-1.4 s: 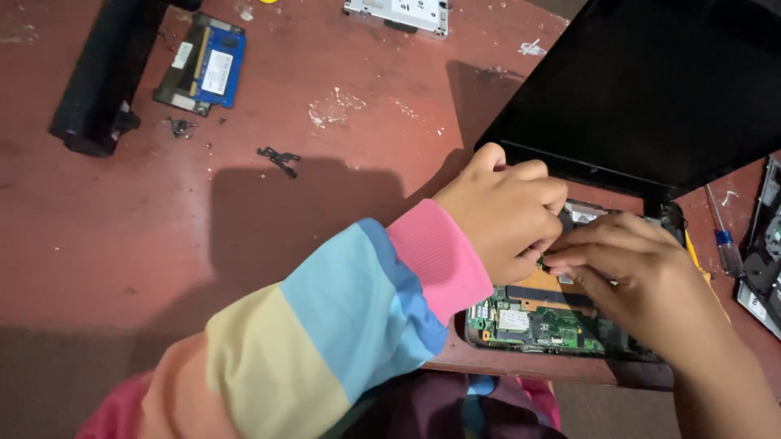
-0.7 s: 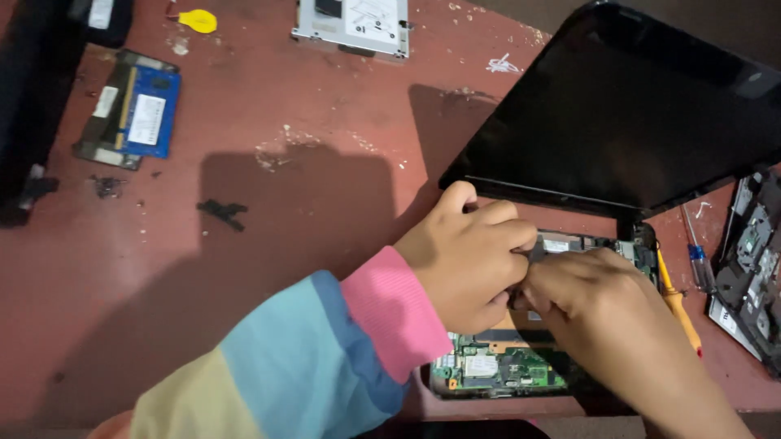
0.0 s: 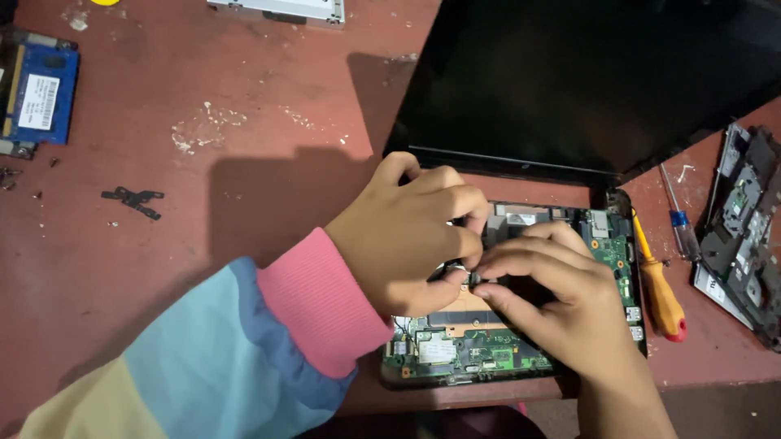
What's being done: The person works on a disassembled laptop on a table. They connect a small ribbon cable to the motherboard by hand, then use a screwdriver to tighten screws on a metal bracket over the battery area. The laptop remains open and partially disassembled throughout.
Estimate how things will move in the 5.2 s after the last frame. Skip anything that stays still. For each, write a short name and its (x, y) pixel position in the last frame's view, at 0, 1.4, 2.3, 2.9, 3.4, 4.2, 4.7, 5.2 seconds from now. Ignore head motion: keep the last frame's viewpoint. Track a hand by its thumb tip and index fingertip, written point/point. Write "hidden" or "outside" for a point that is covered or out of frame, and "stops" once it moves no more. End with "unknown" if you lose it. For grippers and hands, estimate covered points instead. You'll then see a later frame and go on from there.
small black ribbon cable with connector: (471, 277) (464, 283) (464, 274) (479, 273) (496, 297) (499, 287) (497, 284) (480, 279)
left hand: (461, 273)/(459, 262) (464, 266)/(456, 261) (454, 251)/(449, 254) (463, 260)/(462, 255) (492, 244)/(484, 267) (373, 268)/(351, 274) (476, 269)/(498, 275) (467, 273)/(453, 269)
right hand: (473, 287)/(480, 278) (473, 288)/(472, 273) (483, 291)/(472, 275) (486, 291)/(499, 270) (502, 307)/(498, 294) (517, 294)/(496, 279) (546, 276)/(527, 277) (491, 280)/(493, 281)

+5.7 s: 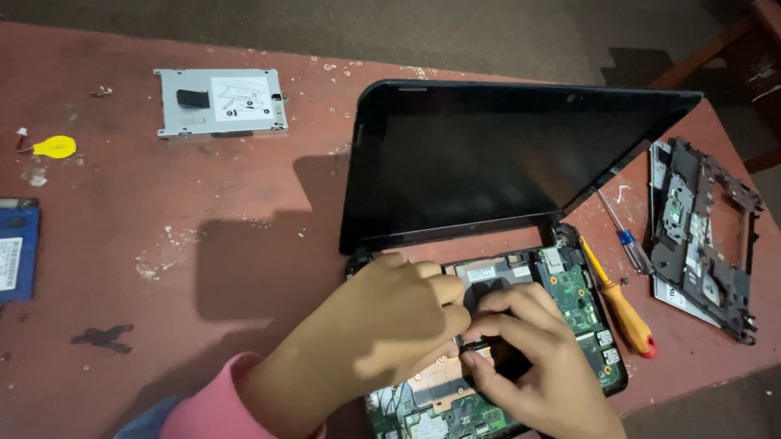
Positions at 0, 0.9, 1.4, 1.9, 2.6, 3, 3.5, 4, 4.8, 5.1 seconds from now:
screwdriver with clear and blue handle: (622, 232) (622, 232) (622, 232) (623, 234) (697, 350) (601, 317) (583, 320) stops
left hand: (433, 330)/(432, 334) (449, 317)/(435, 324) (444, 355)/(463, 345) (453, 346)/(450, 356) (456, 349)/(454, 349) (441, 341)/(447, 333) (437, 339)/(450, 329) (442, 351)/(447, 335) (444, 319)/(429, 339) (427, 343)/(419, 345)
right hand: (465, 349)/(465, 341) (460, 350)/(457, 332) (560, 369)/(553, 355) (631, 274)/(642, 258) outside/(771, 331) (637, 302)/(648, 299) (626, 300)/(639, 294) (629, 301)/(646, 298) (624, 309)/(640, 304) (628, 312)/(643, 304)

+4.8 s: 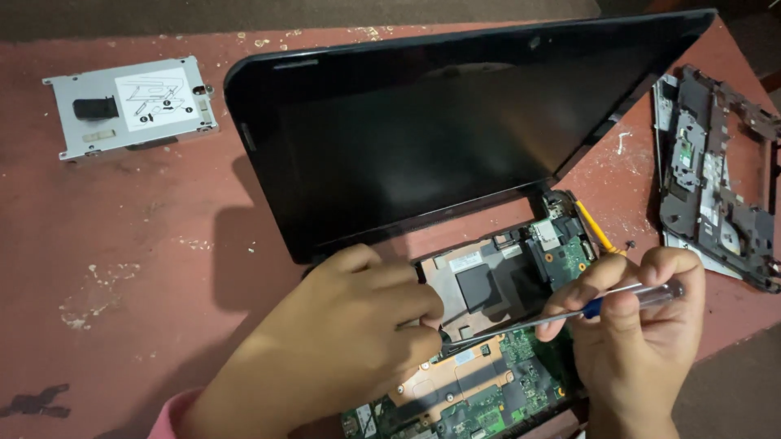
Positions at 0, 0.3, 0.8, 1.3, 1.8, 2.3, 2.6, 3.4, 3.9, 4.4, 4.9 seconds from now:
screwdriver with clear and blue handle: (574, 313) (571, 314) (567, 319) (559, 322) (558, 318) (556, 317) (570, 315) (557, 314) (544, 310) (554, 306) (552, 310)
small black ribbon cable with connector: (445, 345) (445, 345) (443, 355) (443, 366) (437, 362) (431, 356) (435, 354) (433, 356) (430, 357) stops
left hand: (414, 326)/(399, 351) (401, 352)/(391, 358) (407, 360)/(423, 353) (432, 352)/(436, 367) (428, 354)/(434, 359) (394, 351)/(410, 355) (403, 343)/(417, 347) (400, 322)/(406, 346) (410, 323)/(416, 337) (402, 357)/(412, 344) (392, 316)/(408, 334)
right hand: (621, 295)/(641, 283) (626, 298)/(645, 282) (626, 298)/(636, 293) (596, 299)/(621, 293) (595, 292)/(621, 286) (591, 290)/(614, 284) (608, 283)/(636, 277) (599, 280)/(619, 275) (575, 274)/(598, 266) (591, 269)/(627, 262) (588, 269)/(619, 265)

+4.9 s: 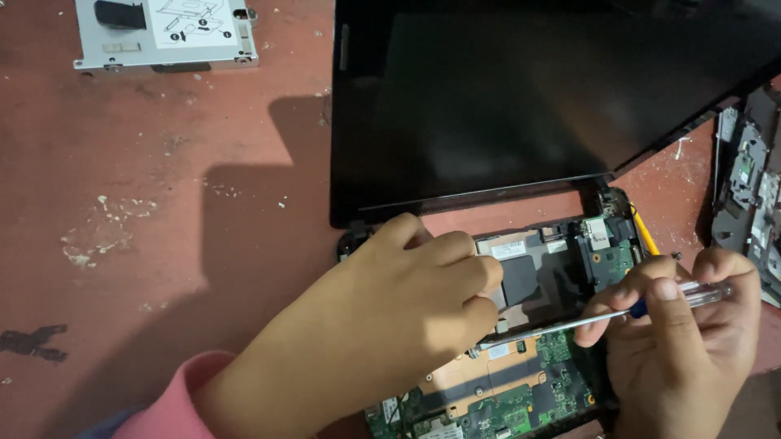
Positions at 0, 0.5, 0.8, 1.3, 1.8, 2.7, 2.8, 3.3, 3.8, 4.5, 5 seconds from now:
screwdriver with clear and blue handle: (610, 316) (612, 317) (615, 319) (619, 321) (616, 320) (625, 320) (622, 319) (602, 312) (594, 307) (657, 314) (647, 319)
left hand: (441, 300)/(456, 322) (442, 316)/(455, 319) (446, 336)/(447, 328) (455, 329)/(448, 324) (455, 335)/(452, 320) (453, 326)/(450, 335) (450, 312)/(436, 338) (453, 317)/(451, 334) (450, 321)/(460, 337) (458, 323)/(444, 341) (461, 324)/(459, 342)
right hand: (660, 277)/(696, 277) (666, 281)/(702, 285) (667, 283)/(706, 283) (670, 290)/(706, 282) (667, 284)/(704, 282) (684, 286)/(727, 293) (683, 279)/(724, 291) (651, 276)/(682, 276) (637, 275)/(669, 266) (740, 286)/(762, 275) (729, 294)/(759, 281)

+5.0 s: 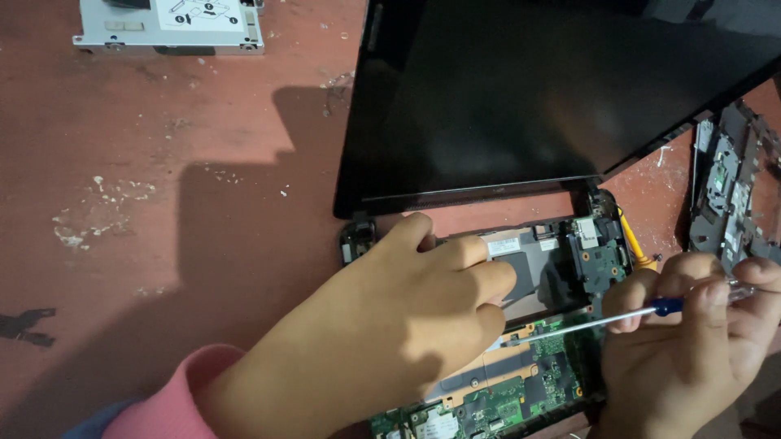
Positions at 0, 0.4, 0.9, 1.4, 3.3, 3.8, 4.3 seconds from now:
screwdriver with clear and blue handle: (635, 313) (616, 310) (594, 307) (601, 307) (644, 372) (638, 395) (613, 416)
left hand: (460, 314)/(458, 332) (457, 303)/(446, 335) (454, 306)/(443, 336) (447, 296)/(441, 335) (481, 304)/(453, 344) (475, 332)/(445, 355) (461, 311)/(453, 344)
right hand: (711, 289)/(737, 277) (687, 283)/(717, 278) (653, 273)/(680, 274) (664, 269)/(697, 279) (697, 346)/(629, 368) (675, 383)/(671, 388) outside/(617, 419)

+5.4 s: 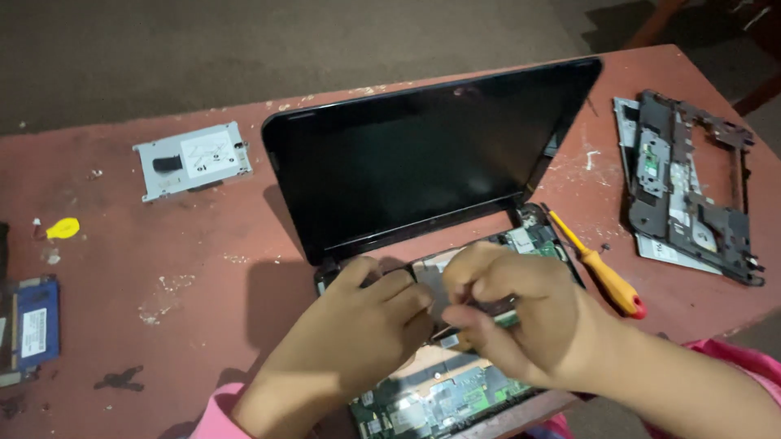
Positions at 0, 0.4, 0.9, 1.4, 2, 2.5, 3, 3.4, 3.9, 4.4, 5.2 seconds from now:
screwdriver with clear and blue handle: (470, 305) (480, 274) (466, 243) (485, 264) (511, 309) (522, 327) (548, 302) (494, 341) (478, 341) (525, 313) (533, 304)
left hand: (422, 312)/(419, 325) (395, 308)/(401, 329) (409, 314)/(402, 345) (410, 312)/(411, 329) (407, 315)/(413, 329) (410, 326)/(417, 332) (407, 327)/(419, 315) (406, 321)/(411, 311) (415, 319)/(414, 310) (405, 326)/(408, 315) (413, 324)/(405, 321)
right hand: (455, 313)/(496, 304) (482, 266)/(525, 240) (463, 210)/(498, 197) (491, 239)/(521, 221) (505, 285)/(535, 329) (556, 305)/(568, 352) (592, 278)/(605, 289) (462, 344)/(462, 331) (441, 338)/(442, 335) (509, 297)/(515, 292) (570, 285)/(603, 277)

